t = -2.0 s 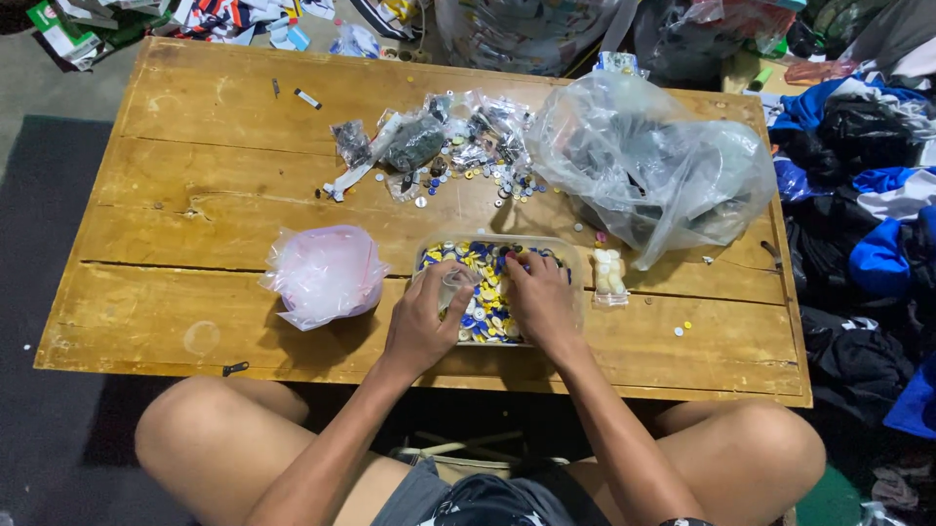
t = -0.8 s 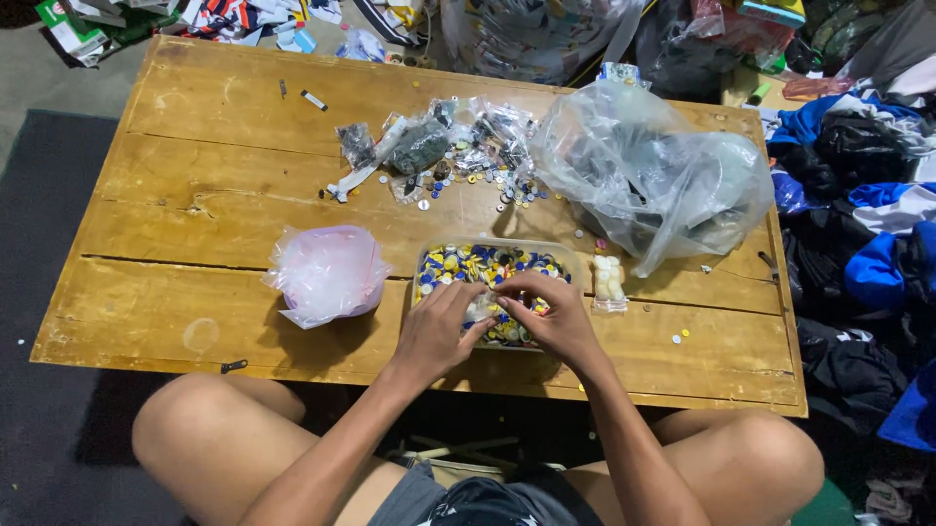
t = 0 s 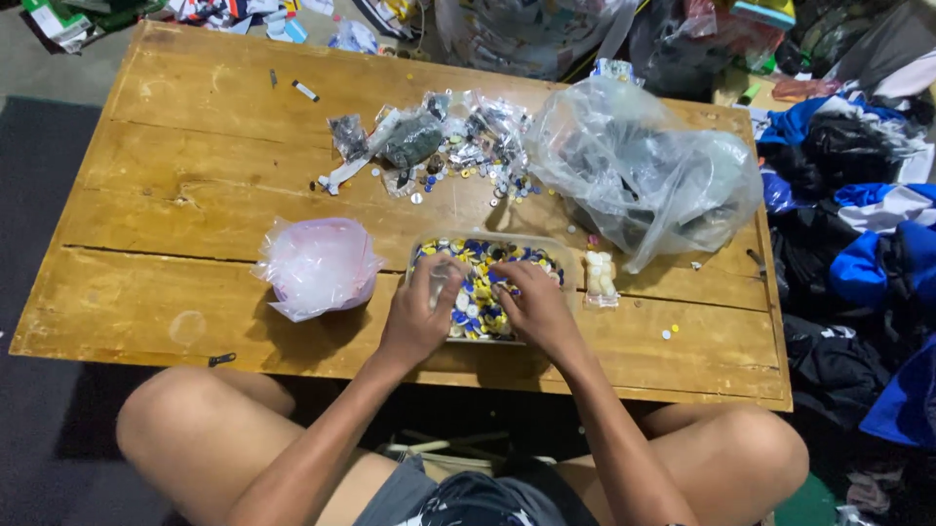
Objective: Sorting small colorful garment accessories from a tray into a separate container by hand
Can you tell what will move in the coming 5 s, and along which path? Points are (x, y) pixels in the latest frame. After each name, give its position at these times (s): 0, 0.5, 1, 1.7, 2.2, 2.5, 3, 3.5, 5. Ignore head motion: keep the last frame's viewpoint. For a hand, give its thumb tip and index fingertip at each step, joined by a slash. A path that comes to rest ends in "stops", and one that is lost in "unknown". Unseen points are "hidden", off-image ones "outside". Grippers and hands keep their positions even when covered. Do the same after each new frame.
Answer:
small clear zip bag of cream buttons: (443, 283) (438, 280) (448, 283) (472, 291) (465, 286) (467, 289) (466, 298) (475, 307) (494, 315)
left hand: (461, 275)/(459, 264) (459, 275)/(452, 259) (464, 282)/(457, 262) (481, 307)/(477, 273) (473, 299)/(469, 267) (469, 308)/(469, 271) (467, 319)/(471, 274) (470, 326)/(486, 285) (489, 330)/(495, 309)
right hand: (496, 289)/(488, 266) (482, 308)/(479, 301) (484, 309)/(476, 294) (501, 277)/(492, 264) (491, 297)/(487, 290) (504, 280)/(495, 265) (479, 309)/(471, 296) (500, 309)/(495, 307) (522, 301)/(518, 296)

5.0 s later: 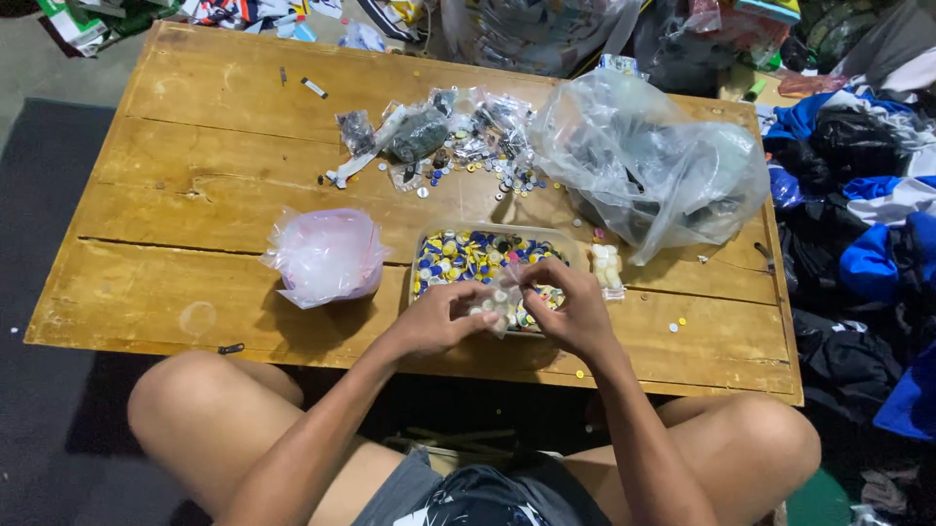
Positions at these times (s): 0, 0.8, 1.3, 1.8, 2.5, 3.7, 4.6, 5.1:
small clear zip bag of cream buttons: (499, 302) (495, 298) (491, 301) (479, 297) (431, 267) (457, 285) stops
left hand: (494, 318)/(500, 298) (493, 304)/(498, 300) (503, 330)/(502, 287) (476, 315)/(483, 272) (460, 264)/(448, 236) (479, 294)/(475, 253) (482, 299)/(475, 257) (477, 305)/(476, 261)
right hand: (526, 289)/(522, 283) (514, 286)/(504, 278) (521, 285)/(513, 278) (500, 295)/(494, 287) (480, 295)/(470, 277) (487, 303)/(479, 291) (501, 265)/(505, 255) (506, 262)/(508, 254)

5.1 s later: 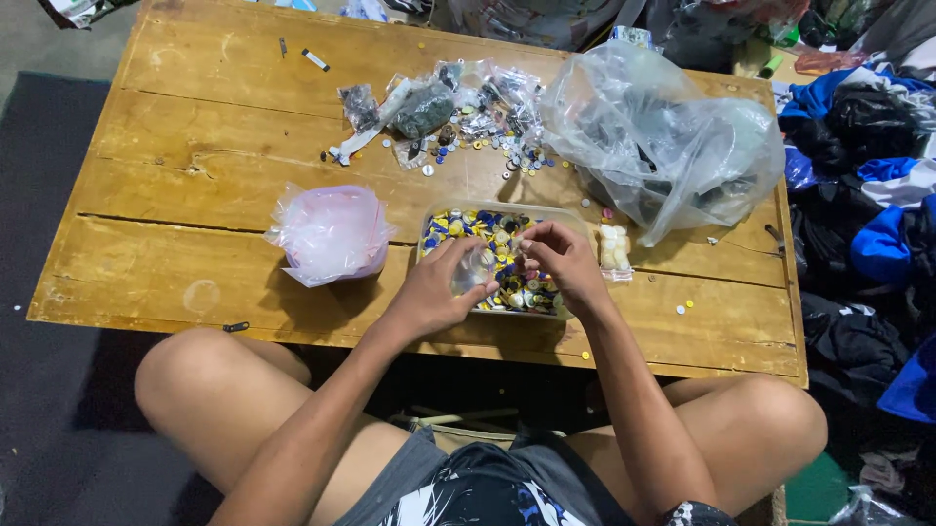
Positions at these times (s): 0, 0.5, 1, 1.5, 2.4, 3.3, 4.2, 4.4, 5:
small clear zip bag of cream buttons: (472, 270) (476, 271) (477, 269) (447, 245) (447, 247) (472, 261) (449, 244) (446, 242) (469, 257)
left hand: (488, 286)/(487, 242) (482, 291)/(480, 247) (487, 287)/(483, 247) (476, 240)/(466, 216) (474, 243)/(467, 219) (486, 279)/(480, 242) (474, 234)/(470, 224) (471, 233)/(465, 221) (492, 267)/(483, 236)
right hand: (517, 244)/(519, 235) (498, 261)/(495, 248) (498, 263)/(492, 257) (489, 255)/(489, 231) (526, 241)/(519, 226) (533, 237)/(517, 219) (524, 251)/(512, 236) (512, 258)/(500, 245) (509, 248)/(503, 230)

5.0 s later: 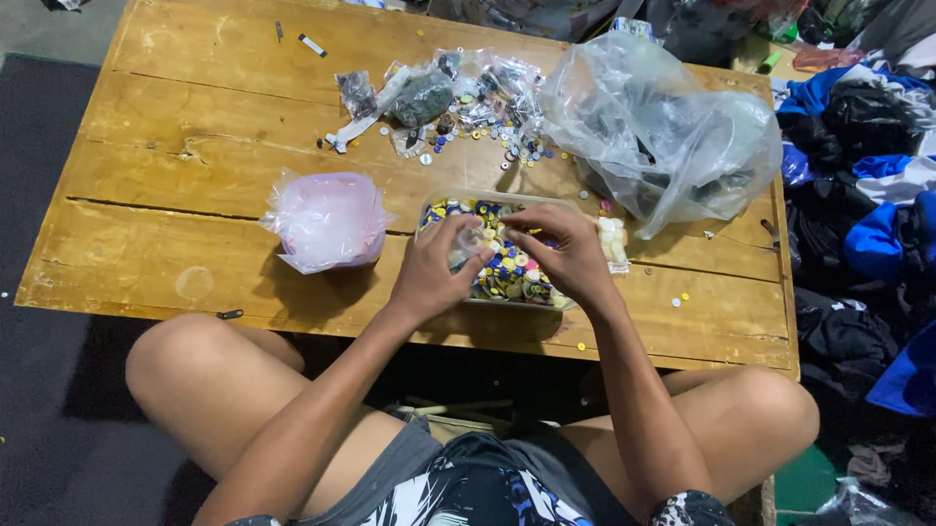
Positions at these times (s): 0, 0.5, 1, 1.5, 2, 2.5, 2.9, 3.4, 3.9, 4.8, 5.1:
small clear zip bag of cream buttons: (467, 245) (461, 245) (469, 244) (490, 258) (491, 262) (489, 265) (486, 265) (484, 268) (486, 262) (437, 240) (437, 237)
left hand: (489, 255)/(481, 224) (492, 248)/(479, 233) (472, 272)/(477, 210) (480, 280)/(497, 238) (488, 283)/(497, 252) (495, 288)/(504, 259) (495, 288)/(503, 255) (488, 295)/(495, 255) (499, 282)/(494, 246) (475, 234)/(462, 214) (474, 233)/(461, 216)
right hand: (507, 236)/(501, 218) (530, 254)/(520, 233) (535, 246)/(518, 235) (513, 242)/(511, 222) (510, 256)/(506, 235) (507, 257)/(515, 245) (504, 265)/(510, 259) (505, 261)/(508, 260) (518, 254)/(509, 237) (494, 249)/(481, 238) (479, 261)/(474, 252)

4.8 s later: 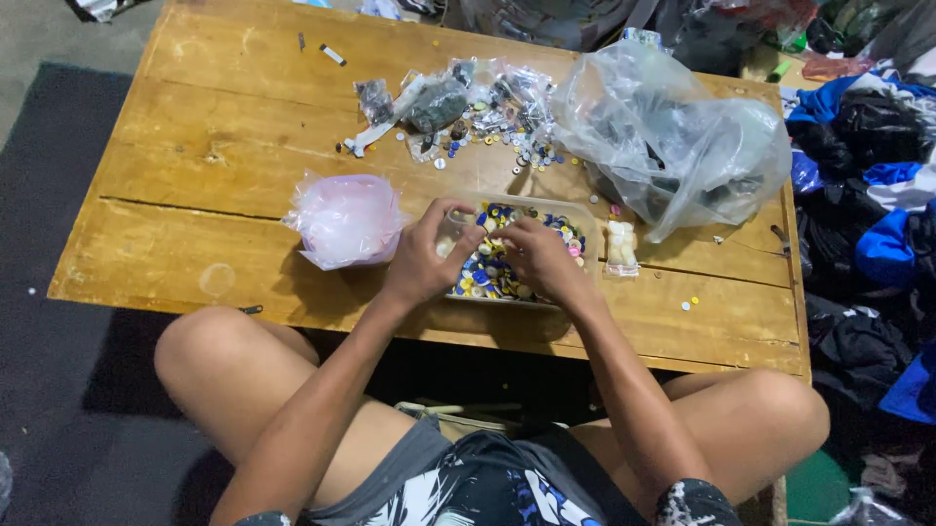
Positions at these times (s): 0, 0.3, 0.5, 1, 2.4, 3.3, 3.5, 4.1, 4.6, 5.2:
small clear zip bag of cream buttons: (452, 237) (452, 233) (458, 238) (485, 255) (499, 273) stops
left hand: (488, 231)/(476, 212) (487, 230)/(475, 214) (494, 239)/(482, 220) (506, 263)/(499, 241) (500, 293)/(502, 267) (514, 288)/(518, 243) (504, 283)/(512, 252) (498, 276)/(516, 252) (501, 278)/(511, 256) (500, 286)/(512, 253)
right hand: (506, 249)/(493, 238) (491, 261)/(486, 253) (516, 252)/(512, 242) (546, 236)/(534, 223) (517, 268)/(507, 256) (527, 257)/(520, 246) (518, 265)/(512, 240) (525, 254)/(516, 243) stops

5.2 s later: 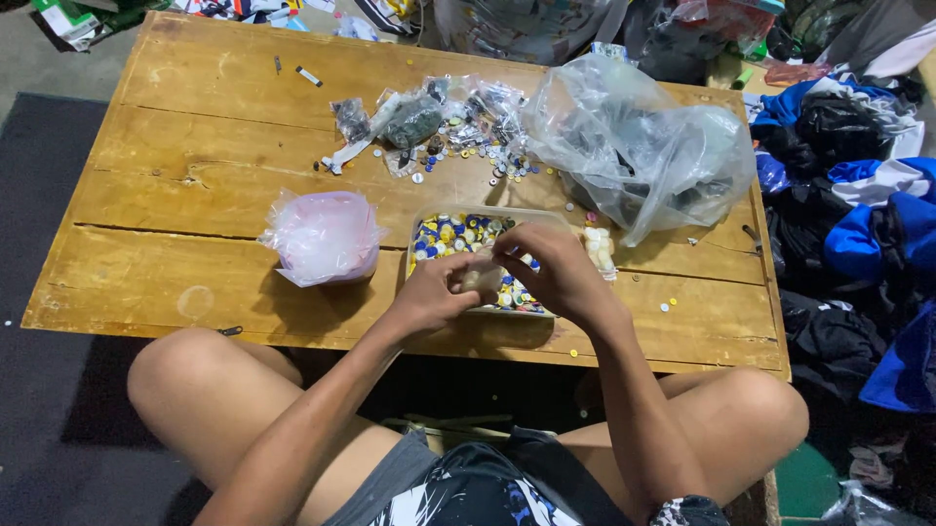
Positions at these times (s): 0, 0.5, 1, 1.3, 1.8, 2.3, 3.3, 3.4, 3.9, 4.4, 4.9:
small clear zip bag of cream buttons: (478, 278) (473, 276) (475, 282) (472, 282) (474, 282) (465, 277) (404, 233) (410, 237) (416, 240) (452, 265) (420, 241)
left hand: (477, 297)/(488, 263) (479, 286)/(492, 259) (469, 292)/(481, 293) (465, 288)/(486, 270) (475, 293)/(493, 276) (482, 296)/(482, 251) (432, 220)/(423, 219) (438, 229)/(429, 226) (443, 230)/(432, 223) (467, 277)/(464, 253) (450, 236)/(441, 228)
right hand: (501, 263)/(494, 252) (498, 270)/(487, 259) (499, 273)/(490, 264) (498, 286)/(488, 275) (497, 276)/(491, 263) (480, 276)/(469, 263) (469, 269)/(458, 243) (462, 261)/(450, 241) (474, 257)/(465, 249) (469, 240)/(464, 227) (459, 263)/(448, 253)

